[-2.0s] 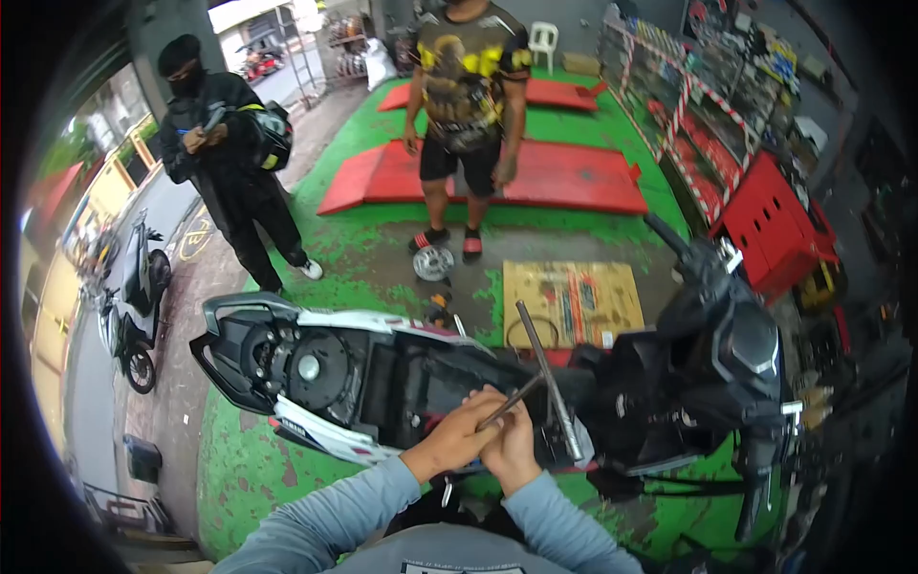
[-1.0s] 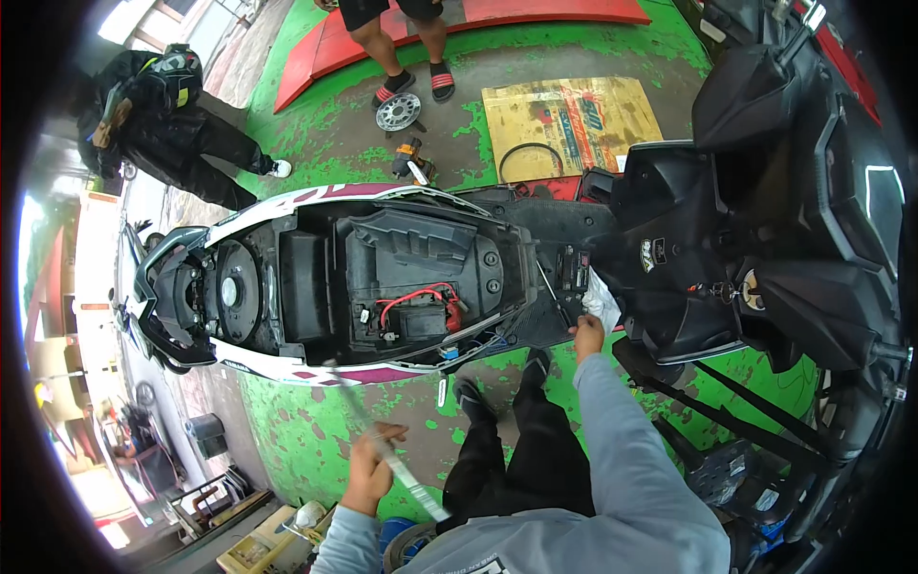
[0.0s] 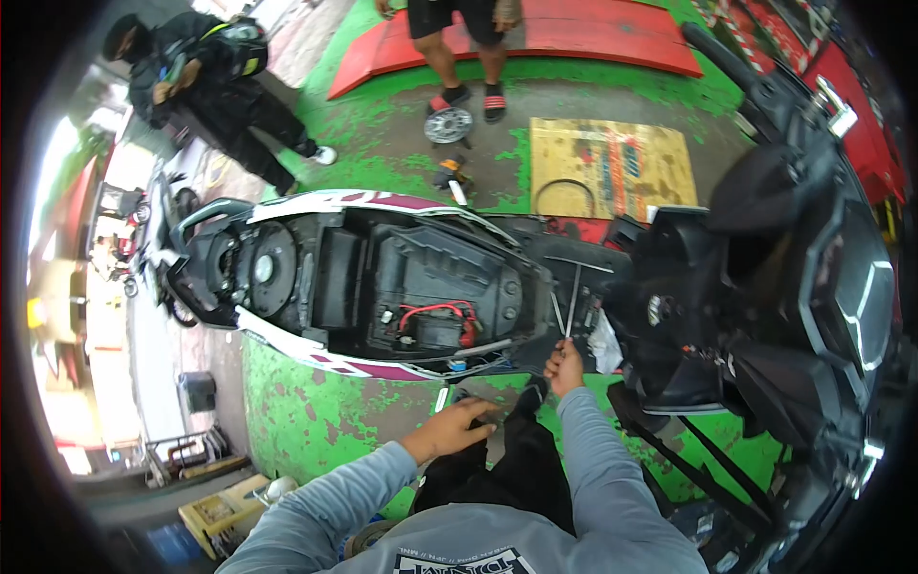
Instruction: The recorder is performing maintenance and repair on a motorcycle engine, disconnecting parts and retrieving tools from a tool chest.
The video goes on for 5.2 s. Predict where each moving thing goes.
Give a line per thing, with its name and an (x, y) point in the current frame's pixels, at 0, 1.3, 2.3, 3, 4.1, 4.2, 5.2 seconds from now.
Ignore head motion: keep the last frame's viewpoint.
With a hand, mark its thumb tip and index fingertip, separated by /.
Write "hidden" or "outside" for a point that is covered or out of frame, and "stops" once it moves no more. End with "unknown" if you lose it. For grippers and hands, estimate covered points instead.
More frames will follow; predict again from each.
black plastic storage box: (448, 291) (448, 291) (448, 291) (445, 292) (458, 284) (460, 285) (487, 286)
red battery cable: (438, 309) (456, 306) (415, 329) (414, 324) (422, 325) (422, 327) (431, 332)
left hand: (492, 431)/(498, 410) (287, 373)/(275, 355) (338, 357)/(329, 323) (332, 355)/(321, 314) (330, 360)/(320, 322) (331, 360)/(327, 329) (359, 297)/(355, 285)
right hand: (570, 336)/(558, 347) (467, 314)/(472, 302) (445, 366)/(473, 306) (450, 359)/(463, 353) (474, 357)/(481, 352) (476, 356)/(484, 352) (496, 364)/(501, 358)

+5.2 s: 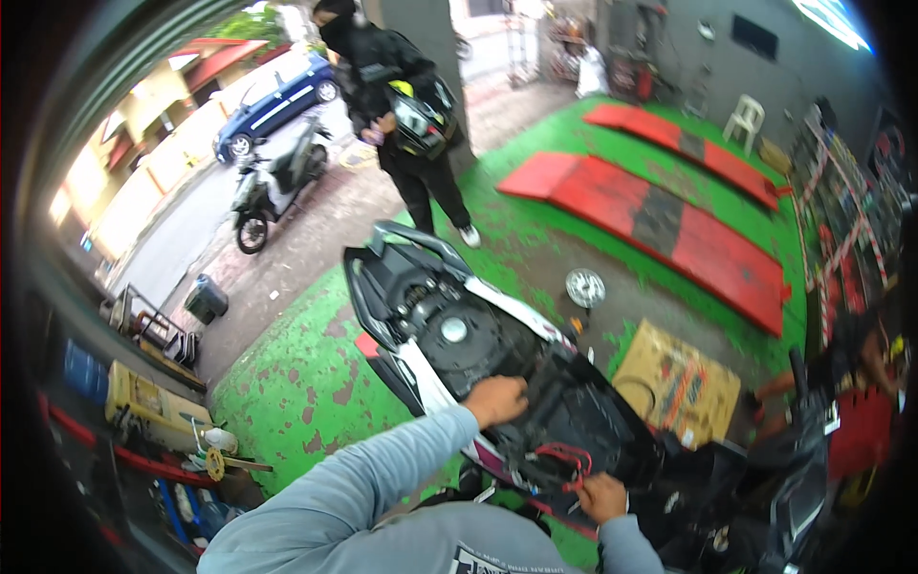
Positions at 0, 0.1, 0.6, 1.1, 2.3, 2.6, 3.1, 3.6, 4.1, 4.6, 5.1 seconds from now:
red battery cable: (568, 453) (572, 459) (565, 465) (560, 459) hidden hidden hidden hidden (538, 447) (538, 450) hidden
left hand: (527, 403)/(522, 391) (538, 409)/(532, 398) (535, 433)/(528, 421) (544, 425)/(538, 415) (543, 424)/(538, 414) (531, 408)/(527, 401) (527, 418)/(523, 412) (528, 417)/(524, 409) (532, 420)/(527, 412) (534, 422)/(529, 415) (539, 418)/(534, 409)
right hand: (577, 491)/(583, 489) (587, 492)/(592, 491) (585, 501)/(585, 493) (599, 483)/(614, 459) (538, 454)/(533, 451) (530, 443)/(538, 440) (525, 455)/(534, 453) (532, 451)/(540, 444) (533, 457)/(536, 446) (534, 457)/(529, 447) (529, 455)/(538, 451)

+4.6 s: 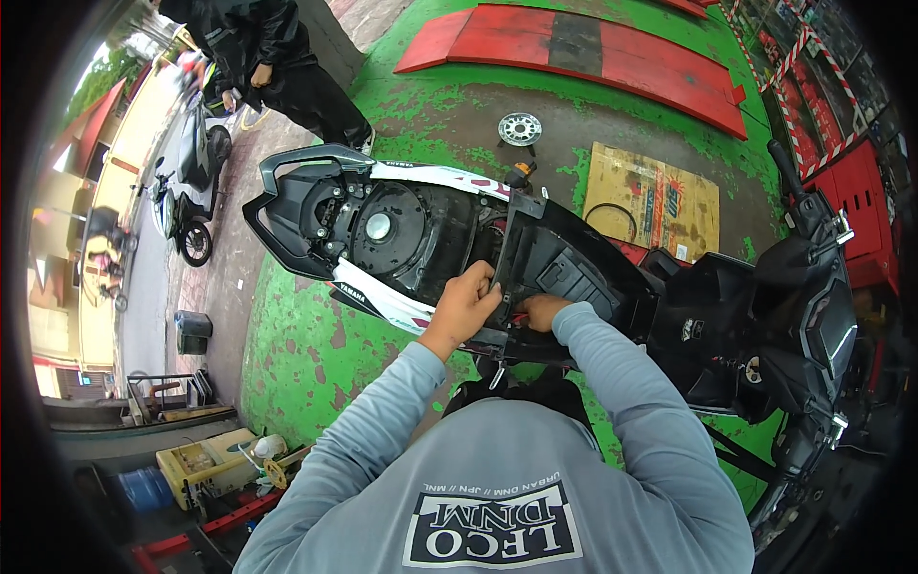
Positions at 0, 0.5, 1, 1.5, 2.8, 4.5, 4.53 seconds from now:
left hand: (497, 290)/(488, 285) (502, 283)/(493, 276) (519, 288)/(511, 279) (520, 297)/(515, 283) (518, 287)/(512, 275) (501, 280)/(495, 270) (503, 280)/(497, 269)
right hand: (523, 323)/(516, 314) (519, 323)/(527, 315) (537, 319)/(531, 311) (542, 326)/(524, 306) (544, 324)/(544, 319) (538, 330)/(531, 315) (538, 328)/(534, 315)

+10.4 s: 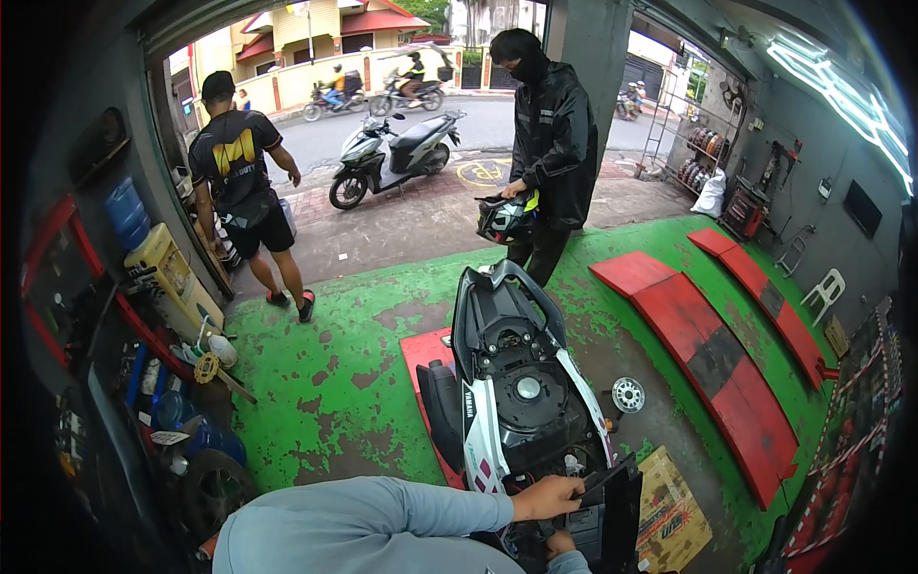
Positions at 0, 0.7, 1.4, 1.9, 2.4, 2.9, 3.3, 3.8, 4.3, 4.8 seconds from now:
right hand: (536, 534)/(532, 528) (545, 530)/(542, 523) (557, 518)/(555, 511) (567, 512)/(567, 505) (565, 511)/(566, 503) (567, 512)/(569, 504) (557, 507)/(559, 500) (534, 519)/(536, 514) (531, 527)/(528, 520) (529, 520)/(538, 526)

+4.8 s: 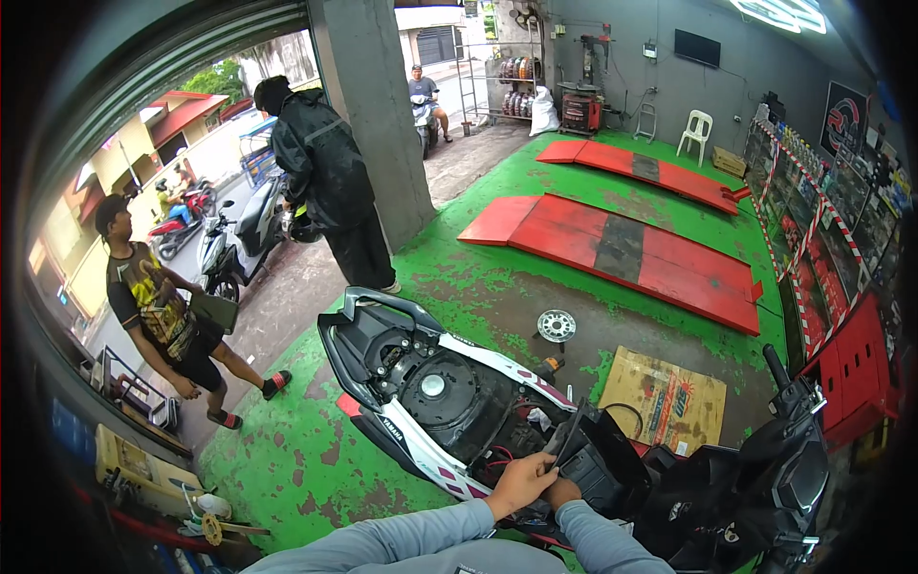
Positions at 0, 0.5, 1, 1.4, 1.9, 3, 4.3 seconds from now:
black plastic storage box: (595, 468) (615, 471) (656, 467) (644, 458) (636, 457) (475, 486) (347, 568)
left hand: (556, 470)/(554, 460) (594, 465)/(589, 455) (637, 444)/(632, 432) (625, 435)/(618, 421) (612, 433)/(602, 419) (548, 424)/(507, 392) (310, 569)/(311, 569)
right hand: (530, 489)/(545, 488) (583, 533)/(589, 518) (592, 526)/(633, 489) (587, 497)/(609, 473) (580, 490)/(605, 470) (556, 547)/(575, 489) outside

